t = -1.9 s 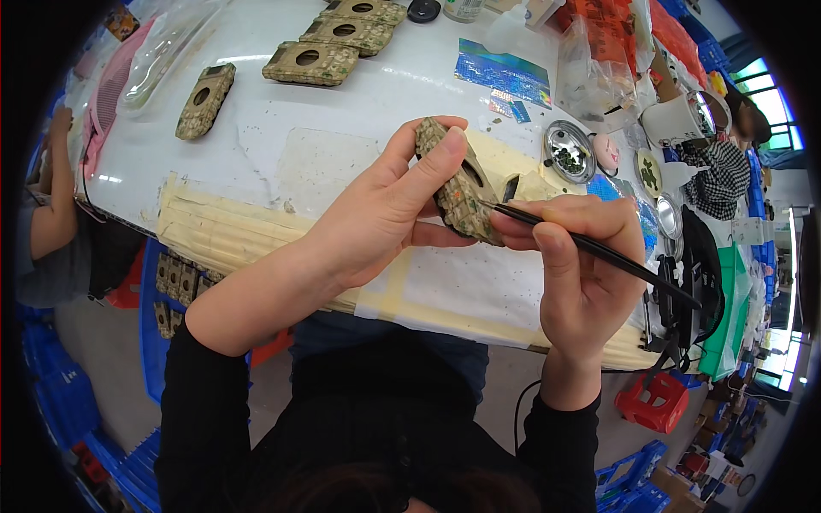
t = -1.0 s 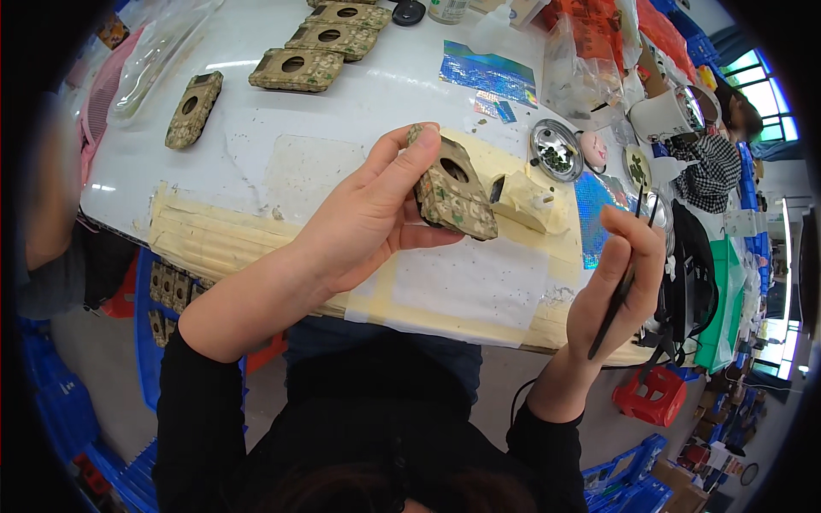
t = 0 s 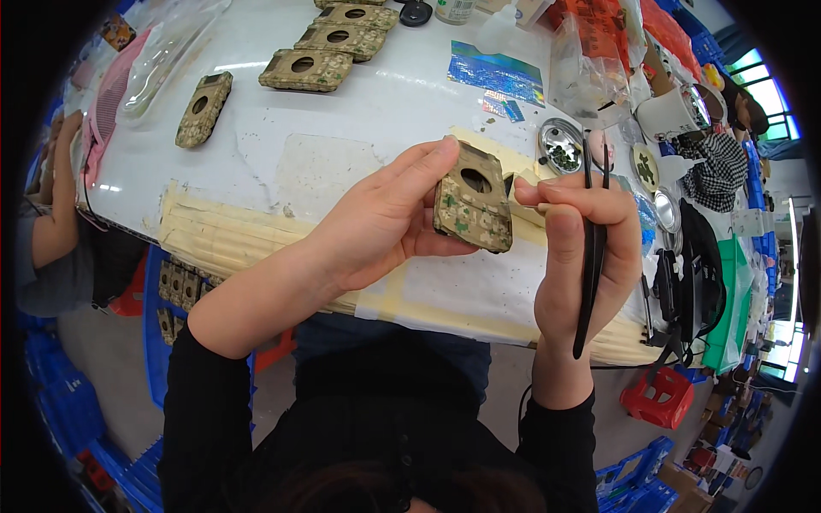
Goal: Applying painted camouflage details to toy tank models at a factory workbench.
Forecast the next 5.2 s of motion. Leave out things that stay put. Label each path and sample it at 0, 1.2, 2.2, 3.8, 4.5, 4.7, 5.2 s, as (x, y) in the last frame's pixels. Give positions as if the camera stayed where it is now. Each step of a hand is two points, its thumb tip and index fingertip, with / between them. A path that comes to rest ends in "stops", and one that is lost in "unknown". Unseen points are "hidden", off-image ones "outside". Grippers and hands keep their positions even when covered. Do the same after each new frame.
camouflage toy tank hull: (473, 196) (474, 198) (463, 192) (441, 182) stops
black tweezers: (593, 250) (580, 244) (595, 245) (594, 312) (594, 312) (594, 312) (609, 310)
thin glue applicator pin: (532, 206) (520, 202) (563, 195) (554, 198) stops
left hand: (441, 136)/(482, 166) (441, 138)/(481, 166) (432, 132)/(472, 160) (413, 130)/(458, 156) unknown
right hand: (540, 208)/(555, 197) (534, 197)/(536, 196) (577, 195)/(590, 199) (571, 300)/(570, 303) (571, 300)/(572, 301) (571, 301)/(572, 302) (592, 300)/(590, 301)

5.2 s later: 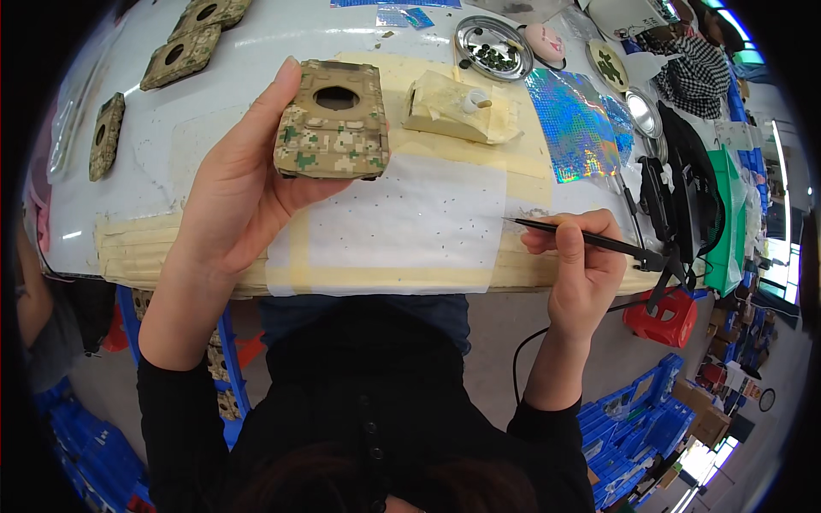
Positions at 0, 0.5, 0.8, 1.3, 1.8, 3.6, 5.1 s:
camouflage toy tank hull: (333, 119) (360, 122) stops
black tweezers: (588, 237) (597, 181) (518, 77) (491, 75) (490, 76) (495, 82) (497, 109)
left hand: (276, 73)/(347, 84) (301, 66)/(368, 86) (306, 70)/(375, 86) stops
right hand: (562, 226)/(561, 227) (587, 155)/(559, 170) (469, 63)/(454, 89) (447, 61)/(431, 87) (450, 59)/(429, 86) (452, 67)/(436, 92) (424, 104)/(429, 101)

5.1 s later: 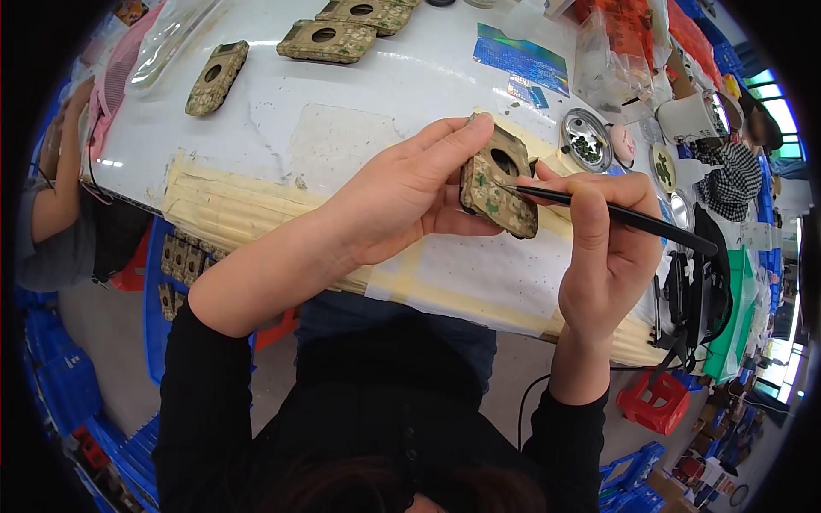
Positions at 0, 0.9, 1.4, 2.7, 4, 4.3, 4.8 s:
black tweezers: (613, 210) (611, 194) (611, 200) (608, 201) (666, 277) (608, 245) (647, 284)
thin glue applicator pin: hidden hidden hidden hidden (584, 194) (584, 194) (631, 211)
right hand: (574, 193)/(571, 189) (588, 175)/(571, 183) (576, 181)/(576, 187) (571, 184)/(574, 185) (665, 224)/(660, 206) (588, 204)/(604, 193) (618, 212)/(638, 204)

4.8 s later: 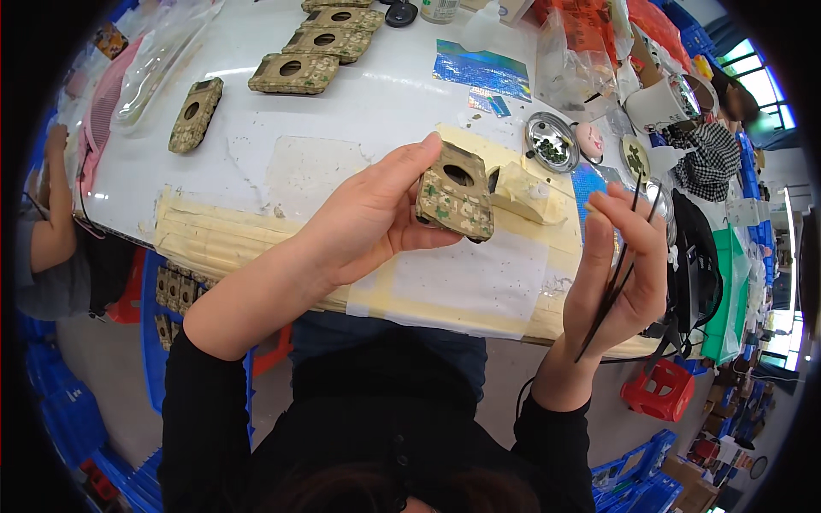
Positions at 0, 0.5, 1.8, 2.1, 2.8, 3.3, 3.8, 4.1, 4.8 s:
camouflage toy tank hull: (455, 190) (458, 191) (458, 191) (455, 192) (442, 189) (436, 184) (439, 184) stops
black tweezers: (616, 276) (573, 239) (570, 236) (623, 255) (591, 308) (576, 290) stops
thin glue applicator pin: (590, 206) (515, 197) (512, 195) (588, 200) (547, 194) stops
left hand: (425, 132)/(465, 167) (427, 136)/(468, 171) (426, 135)/(466, 168) (424, 132)/(464, 167) (414, 131)/(454, 161) stops
right hand: (579, 209)/(598, 199) (532, 192)/(533, 191) (540, 190)/(532, 189) (604, 200)/(603, 199) (562, 290)/(588, 258) (547, 297)/(551, 288) stops

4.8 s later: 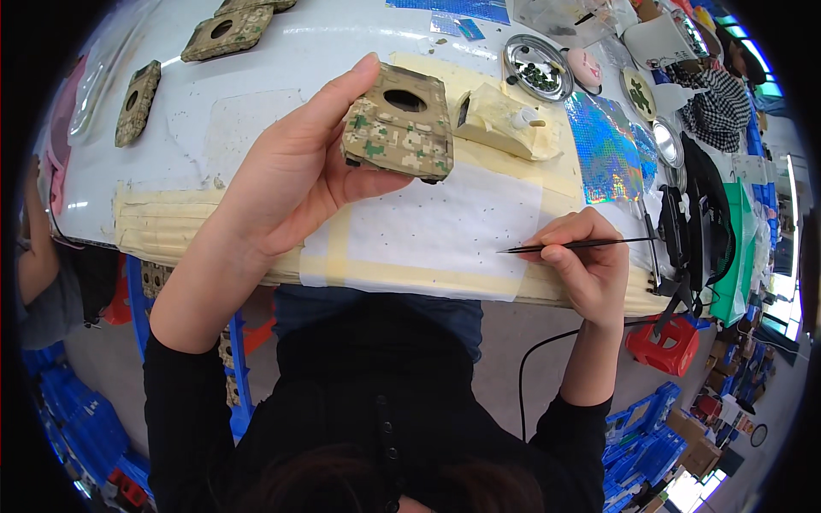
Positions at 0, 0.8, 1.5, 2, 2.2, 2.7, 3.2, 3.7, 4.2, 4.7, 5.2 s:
camouflage toy tank hull: (400, 122) (400, 122) (407, 120) (414, 118) (415, 118) (415, 117) (415, 116) (413, 116) (411, 121) stops
black tweezers: (579, 244) (597, 221) (624, 185) (575, 122) (574, 122) (570, 121) (570, 122) (567, 123) (628, 206) (632, 209) (586, 171)
thin glue applicator pin: (535, 123) (535, 123) (535, 123) (535, 123) (535, 123) (535, 123) (535, 123) (535, 123) (535, 123) (591, 119) (505, 125)

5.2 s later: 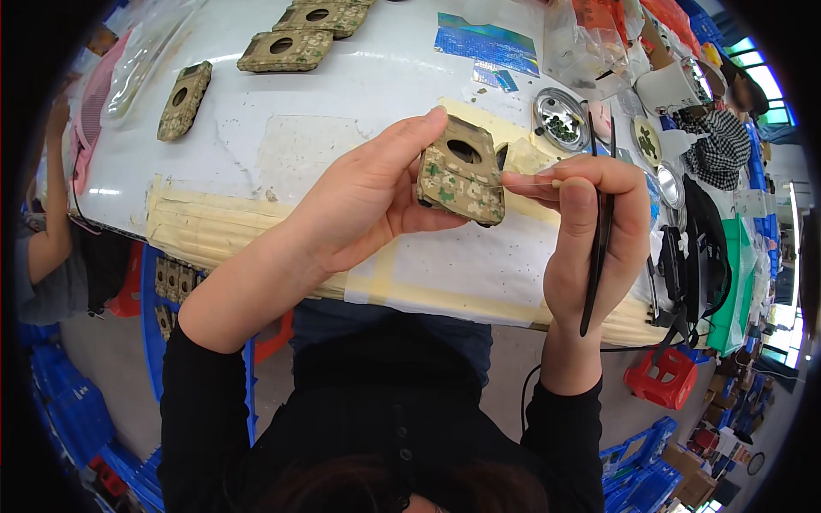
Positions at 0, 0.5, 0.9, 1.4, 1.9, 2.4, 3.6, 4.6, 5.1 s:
camouflage toy tank hull: (462, 168) (462, 167) (461, 169) (450, 162) (447, 162) (445, 161) (456, 165) stops
black tweezers: (602, 221) (595, 217) (640, 234) (617, 246) (582, 273) (576, 276) (624, 230) (601, 201) hidden
thin glue applicator pin: (545, 182) (536, 177) (613, 174) (562, 175) (562, 175) (562, 175) (562, 175) hidden hidden
left hand: (430, 104)/(471, 140) (427, 105)/(469, 140) (430, 106)/(470, 141) (418, 103)/(459, 135) (415, 104)/(456, 134) (414, 102)/(453, 135) (425, 107)/(466, 142) stops
right hand: (573, 179)/(563, 174) (554, 170)/(553, 170) (620, 171)/(618, 175) (583, 210)/(612, 182) (553, 270)/(552, 265) (544, 271)/(547, 269) (615, 219)/(598, 213) (578, 182)/(561, 185) unknown

